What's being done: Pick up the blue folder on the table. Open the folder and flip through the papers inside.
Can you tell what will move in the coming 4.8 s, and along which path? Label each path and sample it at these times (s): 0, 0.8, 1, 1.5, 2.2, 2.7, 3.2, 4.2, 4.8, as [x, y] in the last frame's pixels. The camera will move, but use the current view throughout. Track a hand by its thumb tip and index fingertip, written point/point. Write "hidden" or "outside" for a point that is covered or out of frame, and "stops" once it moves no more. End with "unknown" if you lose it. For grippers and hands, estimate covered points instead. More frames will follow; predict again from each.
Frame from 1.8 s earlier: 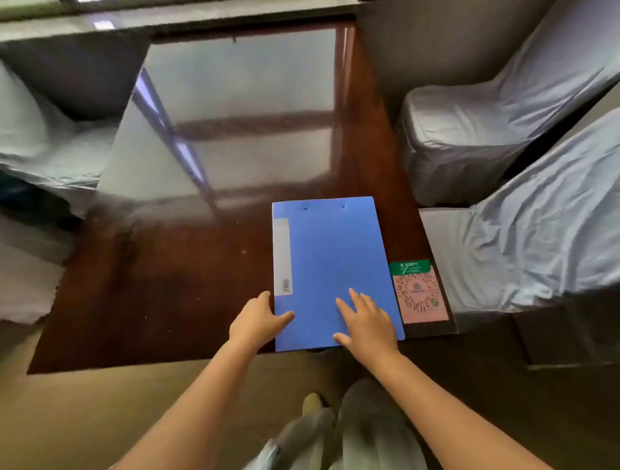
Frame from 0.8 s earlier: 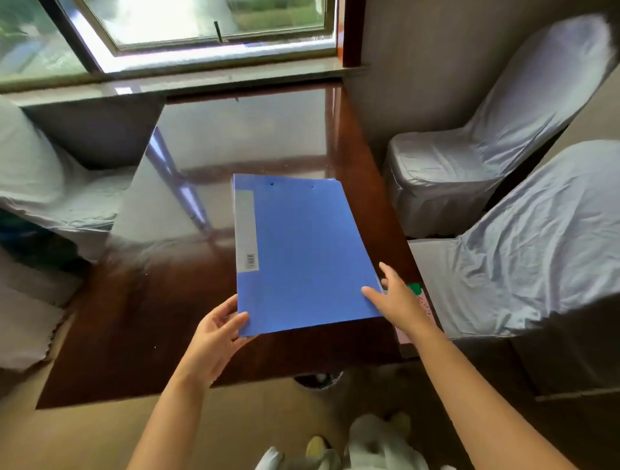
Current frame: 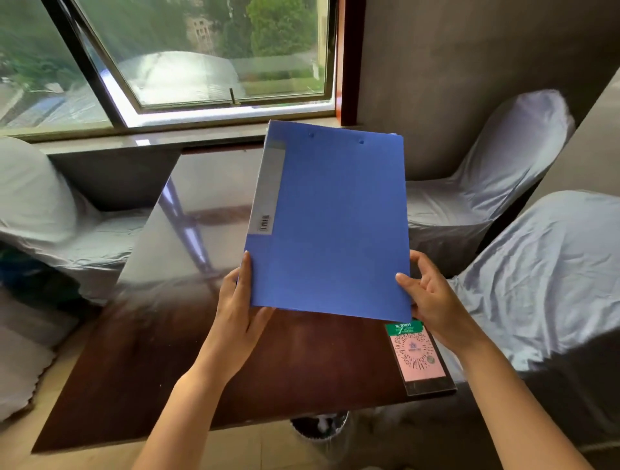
blue plastic folder: [331, 219] [272, 232] [277, 235] [281, 235] [281, 234] [290, 237] [290, 234] [268, 232] [266, 239]
orange-bordered menu sheet: hidden [353, 226] [355, 234] [365, 226] [330, 184] [255, 225] [248, 224] [233, 221] hidden
orange-bordered menu sheet: hidden hidden hidden [426, 309] [400, 230] [387, 229] [381, 220] [334, 212] [230, 230]
white sheet with drink pictures on one side: hidden hidden hidden hidden hidden hidden hidden [395, 223] [360, 230]
left hand: [271, 303]/[246, 251] [256, 303]/[258, 304] [252, 303]/[250, 280] [262, 318]/[254, 291] [286, 320]/[281, 293] [285, 326]/[276, 296] [277, 321]/[265, 291] [269, 313]/[257, 285] [262, 320]/[252, 287]
right hand: [394, 273]/[389, 254] [417, 274]/[413, 248] [423, 284]/[425, 234] [429, 256]/[431, 258] [301, 278]/[308, 249] [391, 278]/[397, 239] [454, 281]/[448, 269] [331, 252]/[330, 219] [300, 276]/[282, 246]

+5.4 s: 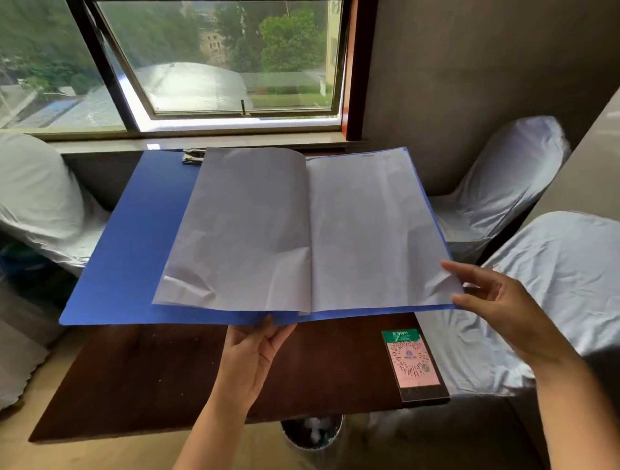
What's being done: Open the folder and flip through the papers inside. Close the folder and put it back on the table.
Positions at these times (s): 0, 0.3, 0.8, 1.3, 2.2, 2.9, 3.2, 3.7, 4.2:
blue plastic folder: [281, 237] [291, 239] [291, 238] [293, 239] [286, 238] [273, 221] [260, 224] [327, 232] [320, 237]
orange-bordered menu sheet: [244, 230] [257, 231] [259, 230] [252, 230] [167, 285] hidden hidden hidden hidden
white sheet with drink pictures on one side: [373, 231] [383, 236] [396, 220] [336, 200] [249, 228] [244, 193] [229, 195] hidden hidden
left hand: [270, 318]/[260, 287] [281, 322]/[270, 289] [283, 318]/[271, 288] [288, 320]/[276, 285] [275, 320]/[265, 286] [255, 309]/[262, 283] [237, 281]/[246, 277] [245, 276]/[260, 273] [245, 274]/[254, 276]
right hand: [445, 294]/[437, 261] [454, 286]/[454, 283] [471, 246]/[459, 230] [323, 268]/[337, 221] [436, 260]/[457, 225] [414, 286]/[418, 244] [399, 286]/[401, 243] [413, 257]/[401, 230] [405, 278]/[399, 259]

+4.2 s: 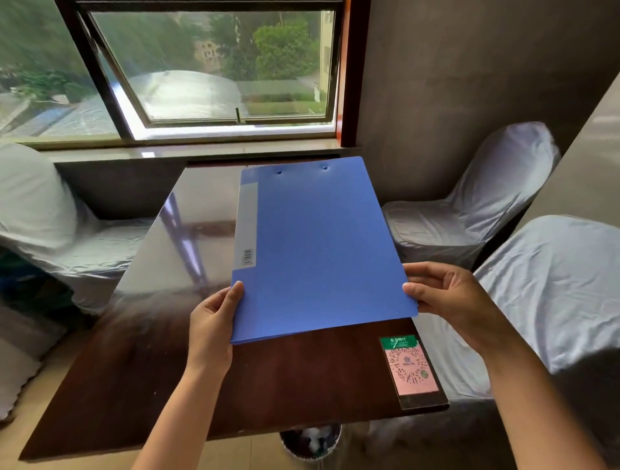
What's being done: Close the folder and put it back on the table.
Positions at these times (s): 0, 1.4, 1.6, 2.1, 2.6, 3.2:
blue plastic folder: [316, 245] [321, 341] stops
left hand: [241, 285]/[250, 286] [276, 370]/[269, 362] [289, 393]/[277, 359] [297, 437]/[301, 405] [302, 440]/[306, 406] [302, 434]/[307, 407]
right hand: [401, 286]/[395, 267] [381, 380]/[382, 369] [369, 402]/[370, 374] [383, 425]/[376, 397] [390, 421]/[381, 396] [391, 419]/[384, 394]

